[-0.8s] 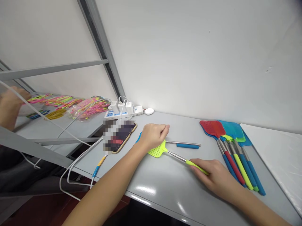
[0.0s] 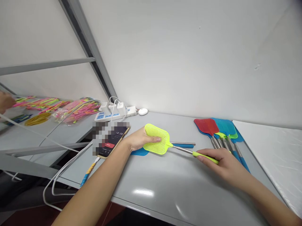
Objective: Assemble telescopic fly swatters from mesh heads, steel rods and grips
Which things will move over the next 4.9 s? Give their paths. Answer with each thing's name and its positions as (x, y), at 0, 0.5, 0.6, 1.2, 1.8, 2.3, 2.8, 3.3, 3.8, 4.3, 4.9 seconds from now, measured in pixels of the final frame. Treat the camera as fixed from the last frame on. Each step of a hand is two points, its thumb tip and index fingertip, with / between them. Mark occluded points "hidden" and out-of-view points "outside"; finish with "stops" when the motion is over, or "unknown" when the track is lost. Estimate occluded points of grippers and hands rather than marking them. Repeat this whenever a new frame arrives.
neon green mesh swatter head: (157, 139) (158, 138) (159, 138) (172, 128) (183, 118) (187, 123) (179, 116) (179, 119) (181, 117) (162, 107) (125, 108)
telescopic rod with neon green grip: (194, 154) (194, 153) (194, 153) (201, 145) (204, 148) (211, 164) (208, 163) (213, 170) (215, 173) (202, 158) (197, 160)
left hand: (161, 141)/(166, 137) (165, 139)/(168, 135) (165, 139)/(167, 135) (146, 114)/(167, 118) (196, 134)/(203, 139) (200, 140)/(205, 143) (191, 129)/(193, 136) (186, 127)/(198, 132) (198, 135)/(208, 143) (179, 120)/(183, 131) (142, 116)/(151, 127)
right hand: (201, 158)/(194, 159) (198, 158)/(193, 160) (199, 158)/(194, 161) (203, 149)/(198, 146) (206, 147)/(200, 157) (201, 146)/(197, 152) (197, 147)/(198, 157) (200, 149)/(197, 161) (199, 147)/(199, 160) (195, 148)/(198, 163) (201, 170)/(211, 179)

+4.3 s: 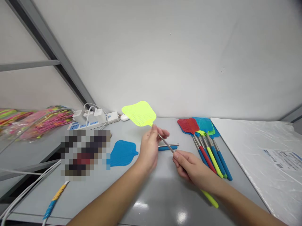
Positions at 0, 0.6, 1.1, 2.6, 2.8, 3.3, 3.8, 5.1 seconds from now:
neon green mesh swatter head: (140, 114) (93, 119) (17, 149) outside outside outside outside (97, 163)
telescopic rod with neon green grip: (182, 162) (173, 173) outside (139, 162) (143, 153) (132, 150) (135, 170) (193, 194)
left hand: (158, 125)/(163, 136) (113, 126)/(126, 137) (106, 179)/(131, 163) (144, 154)/(156, 155) (145, 147)/(156, 146) (157, 149)/(169, 151) (120, 156)/(136, 156) (117, 164)/(134, 166)
right hand: (175, 152)/(179, 167) (182, 173)/(192, 181) (211, 207)/(220, 209) (240, 169)/(242, 166) (240, 172)/(242, 170) (222, 169)/(231, 174) (229, 176)/(237, 180) (205, 187)/(219, 190)

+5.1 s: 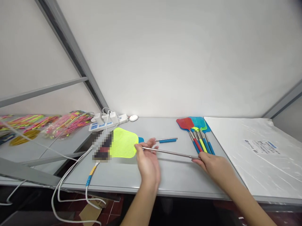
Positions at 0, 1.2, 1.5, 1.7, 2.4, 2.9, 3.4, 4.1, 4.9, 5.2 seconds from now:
neon green mesh swatter head: (124, 143) (134, 137) (140, 132) (141, 132) (188, 116) (191, 121) stops
telescopic rod with neon green grip: (182, 155) (174, 161) (171, 162) (171, 157) (202, 138) stops
telescopic steel rod: (163, 139) (163, 139) (163, 139) (163, 139) (163, 139) (163, 139) (155, 137) (158, 137) (173, 129) (178, 125)
blue handle grip: (168, 141) (168, 141) (168, 141) (168, 141) (168, 141) (168, 141) (168, 141) (166, 150) (167, 137) (165, 134)
left hand: (136, 144)/(146, 146) (140, 141)/(142, 138) (146, 140)/(153, 138) (149, 138)/(155, 138) (184, 123)/(187, 125) (151, 135)/(151, 132) (158, 146)/(161, 144) (156, 149)/(158, 151) (169, 143)/(166, 144) (165, 137)/(168, 138)
right hand: (194, 161)/(204, 164) (178, 167)/(186, 175) (173, 160)/(179, 176) (171, 158)/(176, 171) (202, 138)/(201, 136) (200, 134)/(202, 136) (163, 141)/(161, 138) (161, 140)/(167, 145) (173, 124)/(173, 131) (181, 121)/(178, 124)

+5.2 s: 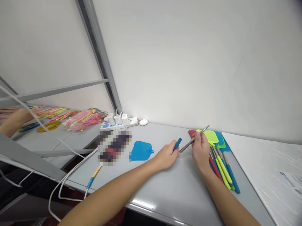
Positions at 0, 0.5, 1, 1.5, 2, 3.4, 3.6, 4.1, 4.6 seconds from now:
telescopic steel rod: (194, 139) (207, 137) (199, 137) (193, 141) (184, 138) (181, 138) (178, 138) (177, 138) (176, 140)
blue handle grip: (176, 146) (175, 147) (174, 149) (173, 149) (176, 152) (177, 152) (175, 151) stops
left hand: (176, 149)/(179, 151) (180, 149)/(179, 153) (180, 150)/(180, 154) (179, 151)/(179, 155) (184, 153)/(187, 157) (170, 134)/(178, 141) (171, 135)/(178, 142) (171, 135)/(177, 144) (171, 135)/(180, 142)
right hand: (197, 133)/(191, 136) (210, 134)/(203, 135) (200, 135)/(195, 136) (190, 141)/(187, 143) (179, 143)/(179, 145) (177, 126)/(182, 140) (175, 128)/(179, 142) (175, 132)/(178, 144) (173, 135)/(176, 146)

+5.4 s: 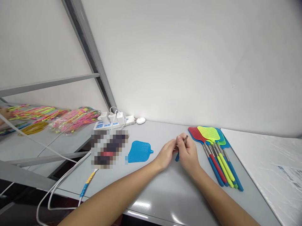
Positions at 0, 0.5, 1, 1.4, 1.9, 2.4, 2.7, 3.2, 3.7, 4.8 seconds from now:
blue mesh swatter head: (140, 151) (140, 151) (140, 151) (140, 151) (140, 151) (140, 151) (139, 152) (156, 160) (161, 170) (164, 170)
telescopic steel rod: (183, 142) (168, 137) (158, 136) (162, 137) (167, 139) (182, 166) (179, 158) (181, 152) (186, 153) (188, 154)
blue handle grip: (178, 156) (172, 149) (168, 149) (173, 148) (181, 145) (194, 152) (195, 149) (201, 149) (205, 147) (204, 146)
right hand: (179, 137)/(180, 145) (168, 151)/(166, 152) (174, 157)/(179, 166) (179, 156)/(186, 165) (189, 145)/(188, 156) (187, 146)/(188, 159) (187, 144)/(185, 154) (190, 143)/(189, 152) (195, 141)/(195, 148) (194, 141)/(194, 150)

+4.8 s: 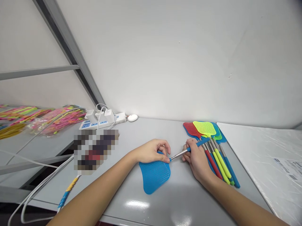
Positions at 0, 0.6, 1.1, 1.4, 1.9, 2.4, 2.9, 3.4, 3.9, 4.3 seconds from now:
blue mesh swatter head: (155, 173) (163, 148) (163, 140) (165, 141) (153, 135) (153, 138) (157, 141) (159, 133) (154, 142) (149, 144)
telescopic steel rod: (182, 153) (193, 145) (194, 146) (196, 146) (172, 147) (169, 158) (171, 156) (176, 148) (176, 152) (175, 153)
blue handle grip: (198, 144) (216, 143) (221, 149) (224, 150) (196, 160) (187, 177) hidden hidden hidden hidden
left hand: (171, 163)/(169, 155) (155, 127)/(159, 128) (170, 142)/(171, 137) (172, 143)/(173, 138) (154, 126)/(154, 128) (155, 127)/(152, 131) (156, 130)/(155, 129) (170, 146)/(174, 146) (171, 151)/(174, 155) (172, 153)/(174, 158)
right hand: (188, 139)/(189, 149) (204, 135)/(201, 142) (203, 140)/(200, 145) (204, 140)/(204, 146) (178, 154)/(174, 150) (172, 154)/(168, 160) (173, 160)/(168, 159) (179, 152)/(177, 150) (180, 154)/(181, 158) (177, 155)/(180, 157)

